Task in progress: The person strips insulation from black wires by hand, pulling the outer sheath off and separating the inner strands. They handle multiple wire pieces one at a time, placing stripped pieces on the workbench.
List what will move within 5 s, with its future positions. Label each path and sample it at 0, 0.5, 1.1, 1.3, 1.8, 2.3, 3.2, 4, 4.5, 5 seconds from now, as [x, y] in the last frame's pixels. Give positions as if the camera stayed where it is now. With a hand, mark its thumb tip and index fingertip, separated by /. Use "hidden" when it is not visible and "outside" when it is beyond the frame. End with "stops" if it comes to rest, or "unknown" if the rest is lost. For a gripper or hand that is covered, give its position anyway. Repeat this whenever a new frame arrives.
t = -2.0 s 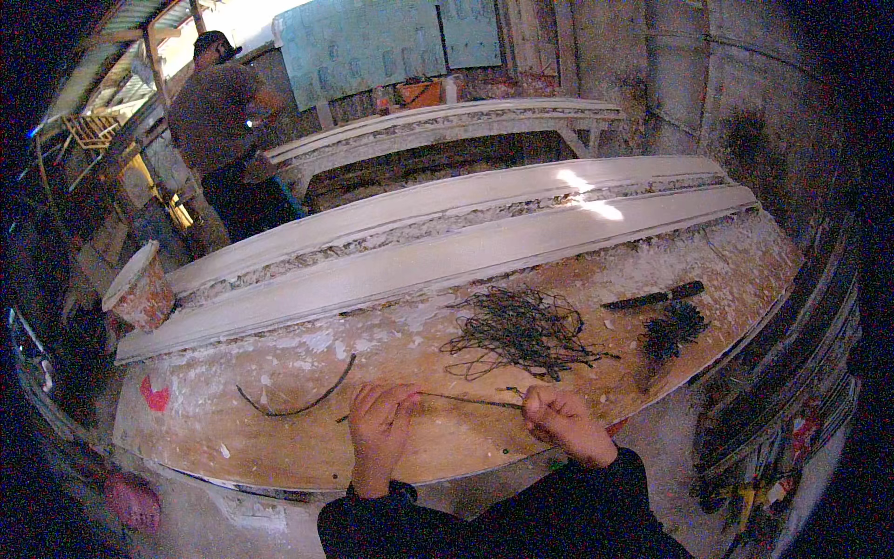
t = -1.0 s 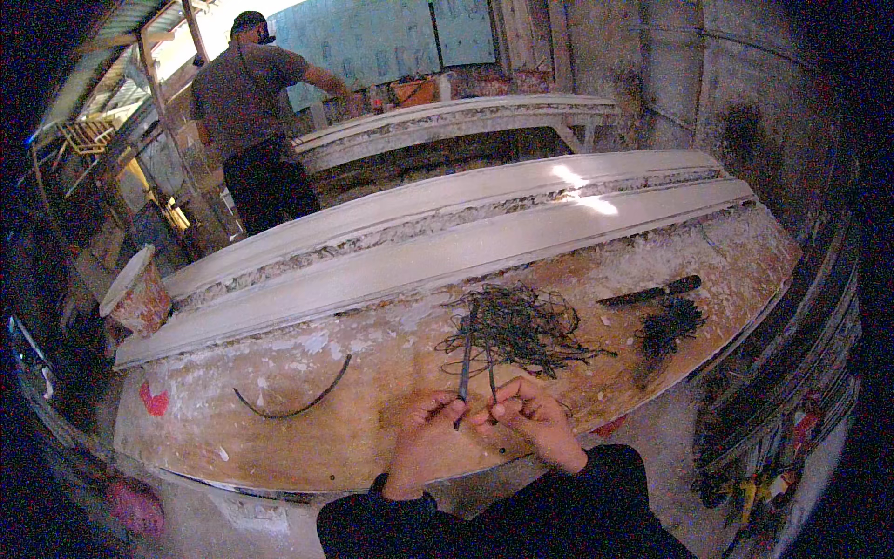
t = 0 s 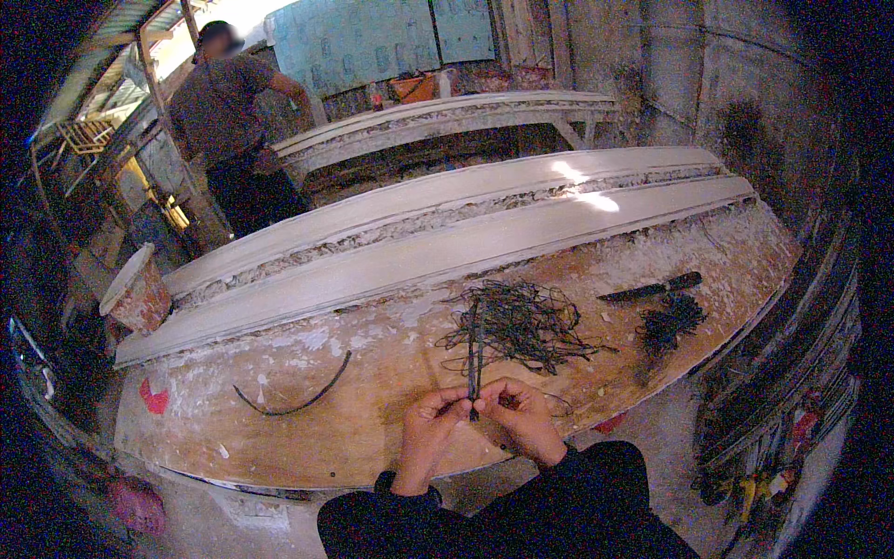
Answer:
black rubbery wire strip: [475, 356] [478, 357] [461, 361] [460, 361] [461, 363] [431, 366] [420, 379] [414, 383] [419, 375] [481, 373]
left hand: [469, 404]/[467, 392] [470, 406]/[470, 393] [474, 413]/[477, 398] [473, 413]/[477, 399] [479, 418]/[478, 409] [466, 407]/[467, 401] [461, 403]/[461, 400] [468, 402]/[465, 395] [465, 407]/[454, 403] [469, 410]/[463, 403]

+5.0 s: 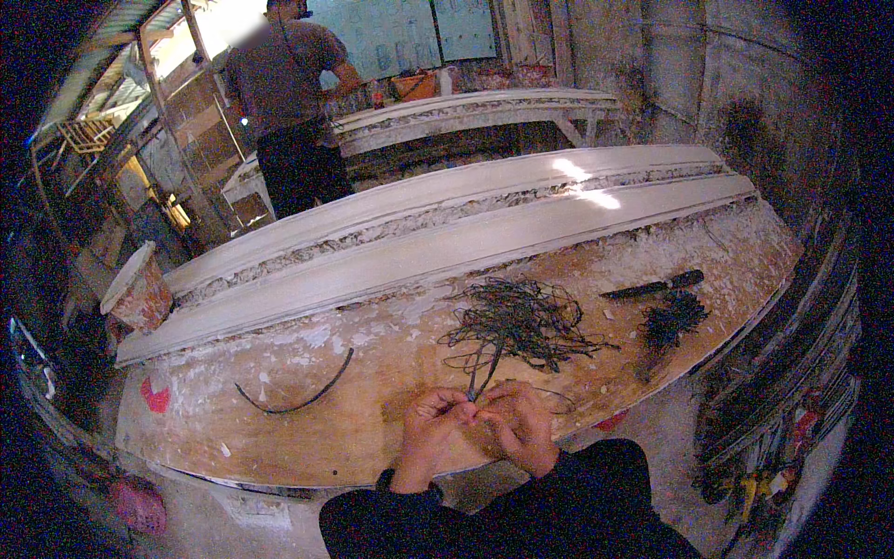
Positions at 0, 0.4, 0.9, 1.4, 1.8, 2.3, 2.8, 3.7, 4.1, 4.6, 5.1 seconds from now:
black rubbery wire strip: [483, 370] [496, 382] [511, 386] [491, 423] [486, 405] [497, 385] [483, 409] [478, 406] [470, 412] [465, 415] [478, 408]
left hand: [471, 408]/[464, 401] [467, 419]/[450, 401] [475, 412]/[459, 395] [476, 427]/[478, 419] [476, 428]/[468, 418] [474, 421]/[464, 406] [473, 412]/[464, 404] [480, 413]/[476, 398] [471, 415]/[471, 407] [456, 399]/[454, 400] [469, 421]/[471, 401]
right hand: [484, 414]/[489, 409] [478, 436]/[467, 432] [489, 421]/[488, 416] [491, 418]/[494, 413] [486, 418]/[487, 417] [484, 417]/[487, 408] [484, 412]/[486, 408] [483, 411]/[487, 407] [476, 415]/[480, 407] [474, 418]/[494, 414] [513, 386]/[513, 370]

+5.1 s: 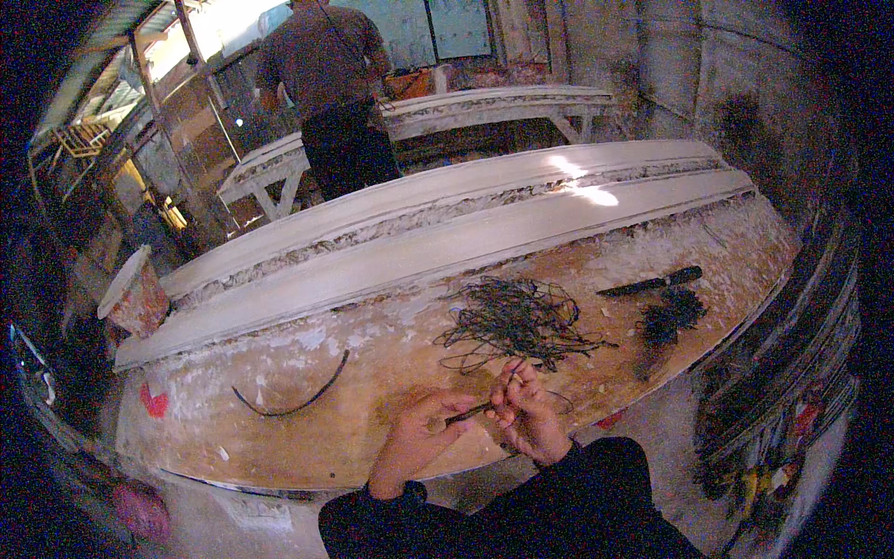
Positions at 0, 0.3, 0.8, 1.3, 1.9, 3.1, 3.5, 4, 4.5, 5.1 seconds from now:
black rubbery wire strip: [475, 409] [488, 398] [486, 399] [444, 400] [468, 396] [434, 423] [447, 417] [488, 433] [431, 407] [441, 419]
left hand: [466, 423]/[468, 402] [464, 418]/[467, 401] [470, 423]/[464, 393] [416, 398]/[412, 381] [451, 412]/[440, 409] [408, 393]/[406, 391] [427, 408]/[427, 402] [480, 482]/[470, 472] [411, 400]/[401, 400] [423, 406]/[425, 400]
right hand: [509, 387]/[509, 370] [503, 394]/[502, 372] [481, 405]/[482, 390] [499, 405]/[490, 391] [481, 413]/[491, 376] [468, 465]/[453, 456] [471, 449]/[466, 443] [494, 395]/[498, 393] [475, 422]/[473, 417] [468, 456]/[468, 447]

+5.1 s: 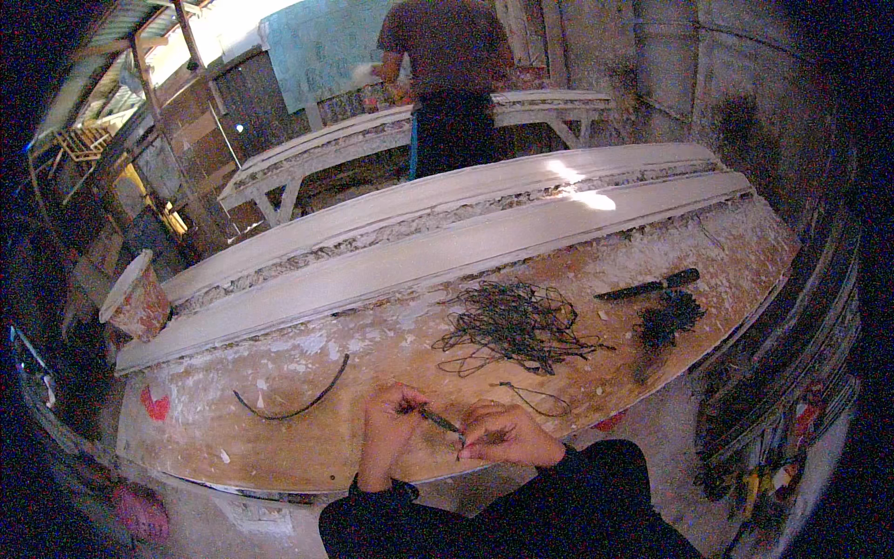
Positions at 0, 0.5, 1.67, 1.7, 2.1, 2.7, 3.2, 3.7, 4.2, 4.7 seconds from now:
black rubbery wire strip: [440, 422] [479, 439] [447, 421] [447, 422] [490, 438] [428, 414] [439, 421] [474, 405] [506, 424] [460, 405]
left hand: [422, 410]/[424, 404] [472, 480]/[465, 470] [434, 405]/[436, 402] [437, 410]/[439, 407] [490, 485]/[492, 481] [405, 401]/[402, 399] [419, 398]/[416, 396] [468, 425]/[467, 418] [512, 479]/[510, 476] [436, 422]/[430, 421]
right hand: [466, 458]/[466, 450] [485, 410]/[488, 401] [470, 445]/[468, 438] [470, 440]/[471, 433] [485, 405]/[485, 398] [468, 440]/[460, 431] [463, 464]/[454, 455] [487, 405]/[493, 403] [498, 386]/[495, 378] [490, 399]/[496, 397]

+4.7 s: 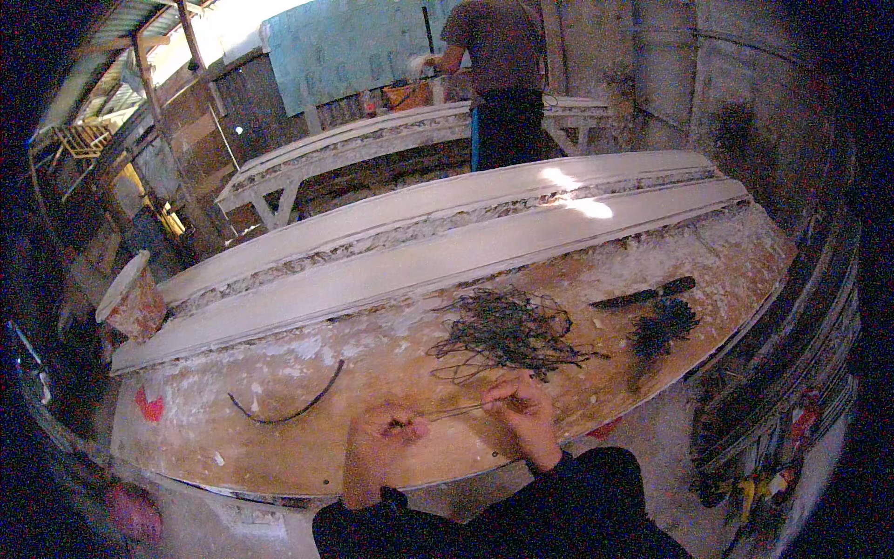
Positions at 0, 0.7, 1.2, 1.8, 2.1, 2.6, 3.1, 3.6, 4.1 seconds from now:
black rubbery wire strip: [454, 411] [446, 425] [458, 425] [496, 428] [497, 434] [469, 414] [418, 420] [474, 409] hidden
left hand: [429, 428]/[423, 427] [419, 413]/[414, 411] [440, 415]/[437, 413] [508, 476]/[503, 471] [505, 487]/[504, 484] [443, 447]/[446, 441] [386, 394]/[381, 404] [347, 408]/[344, 400] [311, 416]/[306, 409]
right hand: [484, 406]/[490, 403] [497, 438]/[481, 447] [479, 450]/[486, 438] [490, 393]/[481, 391] [488, 398]/[489, 402] [488, 400]/[491, 402] [454, 447]/[453, 443] [493, 422]/[496, 421] [546, 359]/[549, 341]

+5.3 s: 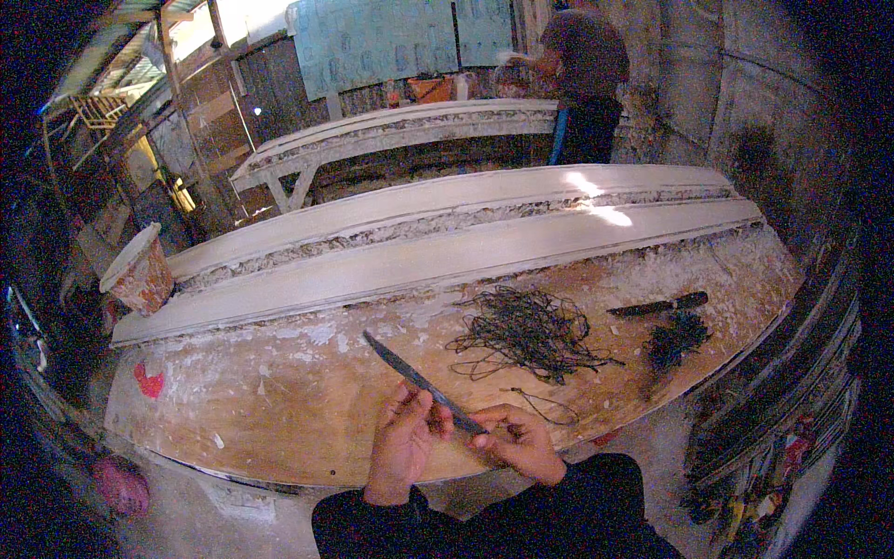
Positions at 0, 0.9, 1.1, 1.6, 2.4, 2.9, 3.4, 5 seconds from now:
curved black rubbery wire strip: [436, 395] [437, 389] [444, 396] [441, 391] [442, 416] [458, 415] [460, 411] [465, 410]
left hand: [420, 392]/[426, 393] [464, 412]/[453, 381] [458, 404]/[452, 377] [465, 404]/[464, 379] [464, 423]/[465, 407] [463, 421]/[463, 413] [458, 412]/[459, 406] [461, 414]/[462, 408]
right hand: [475, 441]/[473, 420] [476, 429]/[477, 415] [472, 423]/[474, 409] [477, 413]/[477, 408] [472, 435]/[474, 428] [477, 432]/[479, 429] [471, 433]/[475, 422] [476, 421]/[479, 423]

